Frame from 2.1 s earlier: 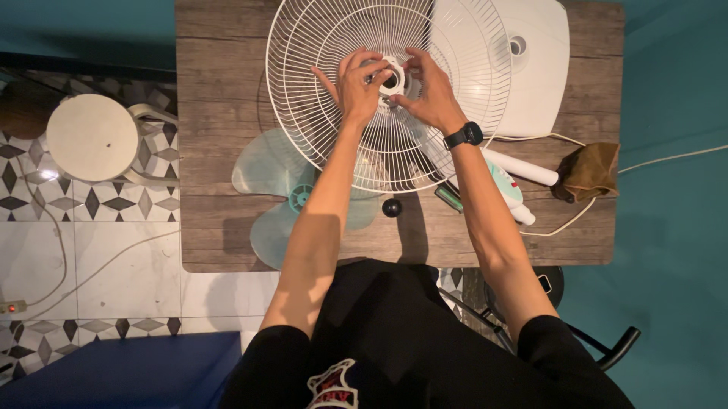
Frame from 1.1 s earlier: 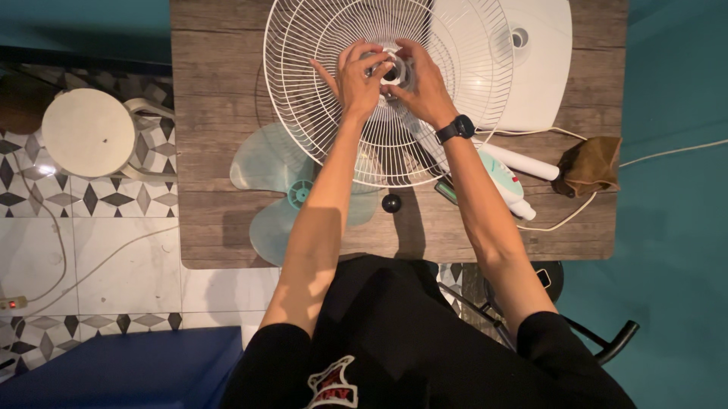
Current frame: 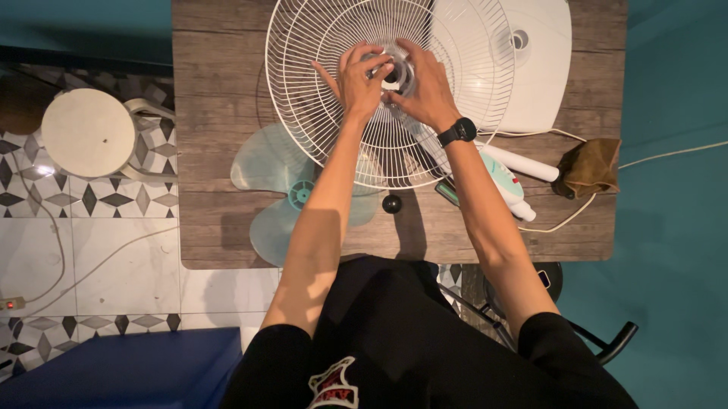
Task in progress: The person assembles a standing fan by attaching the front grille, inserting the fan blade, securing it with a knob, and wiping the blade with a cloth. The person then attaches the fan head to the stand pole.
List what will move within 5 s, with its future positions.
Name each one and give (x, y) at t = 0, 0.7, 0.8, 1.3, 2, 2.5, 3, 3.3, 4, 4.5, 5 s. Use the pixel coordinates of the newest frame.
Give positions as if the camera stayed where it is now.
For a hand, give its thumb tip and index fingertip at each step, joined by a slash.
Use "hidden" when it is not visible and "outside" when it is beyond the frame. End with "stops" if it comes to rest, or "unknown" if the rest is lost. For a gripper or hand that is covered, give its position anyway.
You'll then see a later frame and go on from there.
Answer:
right hand: (388, 100)/(402, 42) (391, 95)/(399, 44) (393, 93)/(397, 44) (389, 94)/(400, 48) (385, 95)/(404, 50) (389, 91)/(394, 58) (389, 95)/(391, 87) (385, 94)/(394, 62) (386, 93)/(396, 45) (373, 82)/(401, 59) (378, 95)/(395, 51)

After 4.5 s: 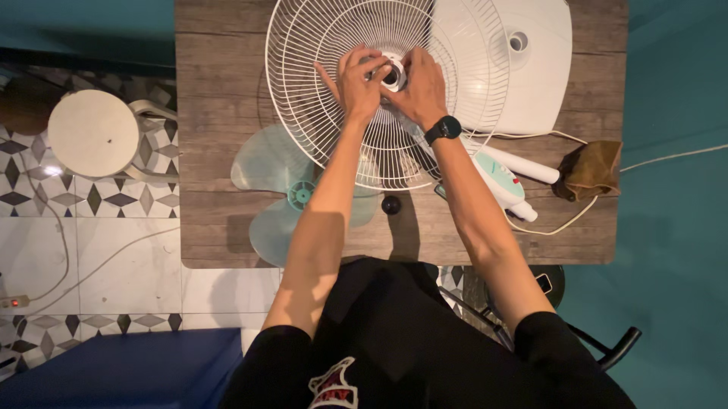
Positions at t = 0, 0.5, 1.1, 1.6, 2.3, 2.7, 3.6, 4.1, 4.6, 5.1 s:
right hand: (377, 84)/(405, 61) (381, 97)/(398, 53) (377, 84)/(404, 67) (378, 81)/(400, 56) (380, 86)/(406, 62) (381, 88)/(407, 61) (384, 98)/(395, 47) (385, 96)/(397, 58) (386, 92)/(399, 52) (385, 89)/(393, 50)

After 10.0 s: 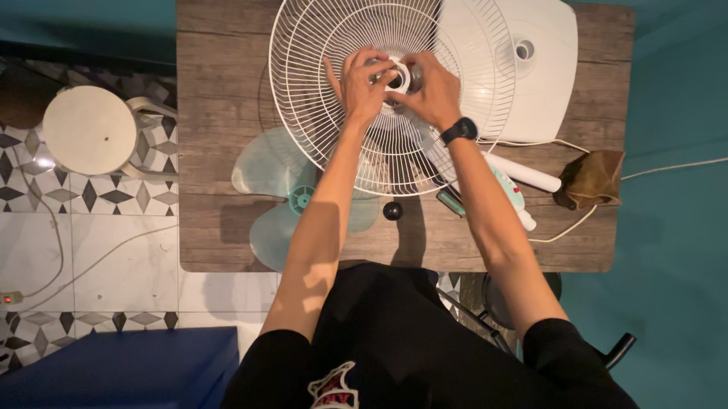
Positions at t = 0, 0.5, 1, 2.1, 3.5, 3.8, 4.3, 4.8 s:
left hand: (398, 74)/(395, 67) (398, 74)/(396, 68) (397, 76)/(396, 69) (405, 99)/(393, 62) (409, 95)/(396, 63) (400, 99)/(404, 62) (404, 96)/(405, 51) (403, 97)/(403, 51)
right hand: (384, 96)/(405, 60) (385, 89)/(412, 70) (383, 93)/(410, 69) (397, 80)/(400, 70) (409, 74)/(408, 70) stops

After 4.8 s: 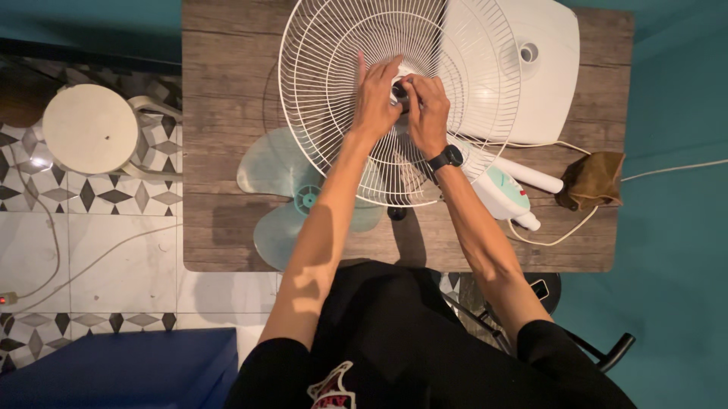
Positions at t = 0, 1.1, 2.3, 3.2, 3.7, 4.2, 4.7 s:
left hand: (401, 103)/(402, 57) (398, 102)/(398, 49) (403, 99)/(399, 49) (398, 98)/(397, 47) (395, 104)/(385, 74) (394, 103)/(395, 58) (396, 101)/(395, 73)

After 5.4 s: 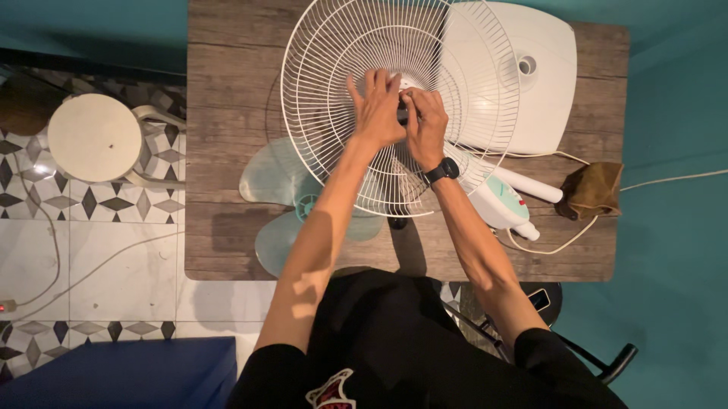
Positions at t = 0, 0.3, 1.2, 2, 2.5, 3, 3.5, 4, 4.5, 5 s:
left hand: (400, 121)/(395, 83) (397, 114)/(402, 72) (398, 118)/(402, 75) (391, 113)/(394, 85) (391, 113)/(393, 85) (392, 112)/(389, 84) (394, 116)/(403, 82) (403, 104)/(403, 94) (400, 98)/(398, 93) (397, 101)/(399, 95)
right hand: (407, 99)/(405, 93) (407, 99)/(405, 93) (406, 99)/(404, 95) (406, 100)/(404, 95) (407, 99)/(406, 93) (408, 98)/(406, 95) (408, 99)/(406, 95) (407, 99)/(405, 92) (405, 111)/(414, 75) (388, 118)/(408, 89)

